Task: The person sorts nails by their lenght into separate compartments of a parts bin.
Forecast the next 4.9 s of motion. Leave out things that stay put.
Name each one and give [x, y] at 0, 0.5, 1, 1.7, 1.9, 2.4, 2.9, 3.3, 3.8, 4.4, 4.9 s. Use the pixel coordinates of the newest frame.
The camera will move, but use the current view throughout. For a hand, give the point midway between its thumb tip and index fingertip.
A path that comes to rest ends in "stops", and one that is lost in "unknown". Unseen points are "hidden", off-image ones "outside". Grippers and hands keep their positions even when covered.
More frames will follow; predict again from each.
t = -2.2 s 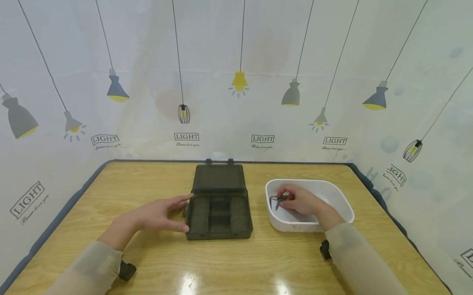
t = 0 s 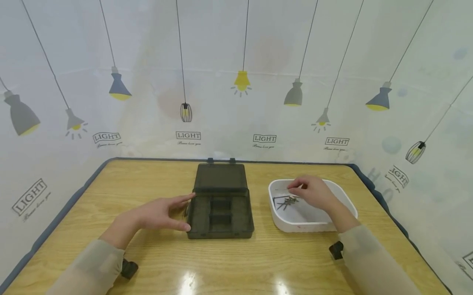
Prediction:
long dark nail: [296, 189] [264, 177] [229, 182] [210, 201] [208, 203] [205, 207] [196, 216] stops
right hand: [286, 188] [264, 183] [230, 189] [212, 198] [211, 201] [209, 203] [208, 203] [225, 192] [278, 186] [286, 201] [284, 200]

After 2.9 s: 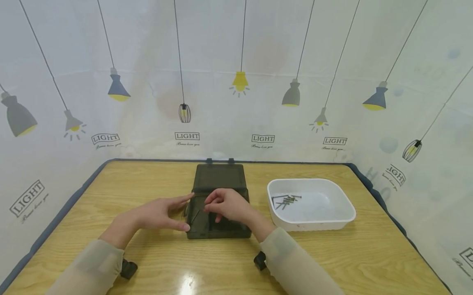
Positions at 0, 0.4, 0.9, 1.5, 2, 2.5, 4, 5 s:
long dark nail: hidden hidden hidden hidden hidden [286, 199] [282, 184] [246, 175]
right hand: [207, 204] [224, 192] [277, 186] [285, 200] [283, 200] [283, 200] [284, 187] [246, 181]

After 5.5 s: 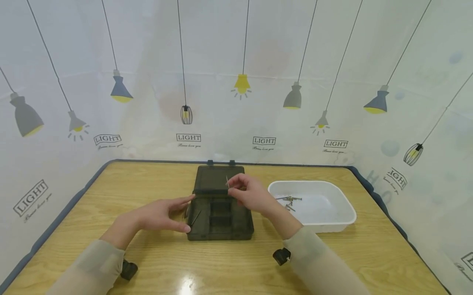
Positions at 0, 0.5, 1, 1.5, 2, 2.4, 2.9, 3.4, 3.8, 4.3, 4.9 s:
long dark nail: [228, 183] [216, 195] [209, 203] [209, 203] [204, 213] [200, 216] stops
right hand: [229, 187] [217, 194] [211, 203] [211, 203] [211, 203] [212, 202] [259, 187] [284, 197] [284, 204] stops

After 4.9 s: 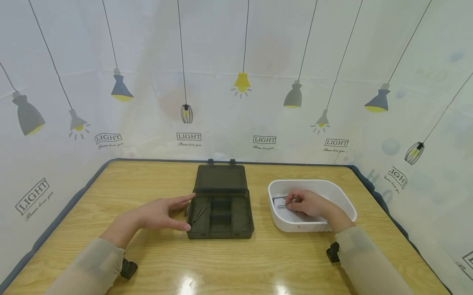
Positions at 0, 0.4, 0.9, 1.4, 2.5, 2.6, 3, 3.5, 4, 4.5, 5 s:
long dark nail: [287, 202] [286, 200] [282, 185] [265, 179] [217, 190] [215, 192] [209, 199] [207, 201] [197, 214] stops
right hand: [285, 204] [287, 199] [282, 188] [264, 185] [220, 194] [217, 197] [210, 201] [210, 201] [211, 200] [249, 185] [283, 199]

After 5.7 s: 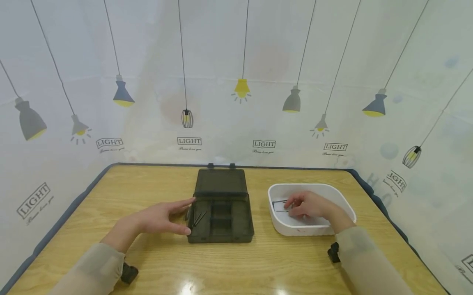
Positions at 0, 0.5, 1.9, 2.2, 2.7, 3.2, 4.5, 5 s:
long dark nail: [282, 211] [282, 213] [283, 191] [272, 184] [251, 189] [227, 191] [207, 210] [201, 223]
right hand: [285, 208] [285, 209] [281, 191] [272, 188] [251, 192] [229, 193] [210, 207] [210, 206]

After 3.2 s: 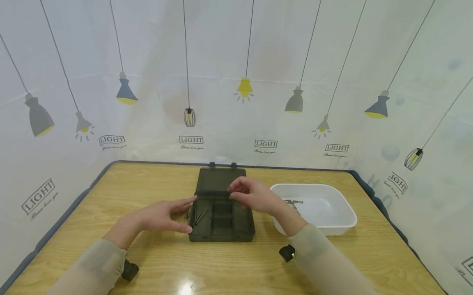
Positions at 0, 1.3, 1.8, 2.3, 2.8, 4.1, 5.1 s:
long dark nail: [229, 190] [208, 209] [203, 221] stops
right hand: [230, 192] [211, 206] [211, 205] [241, 193] [275, 190] [276, 205] [283, 204]

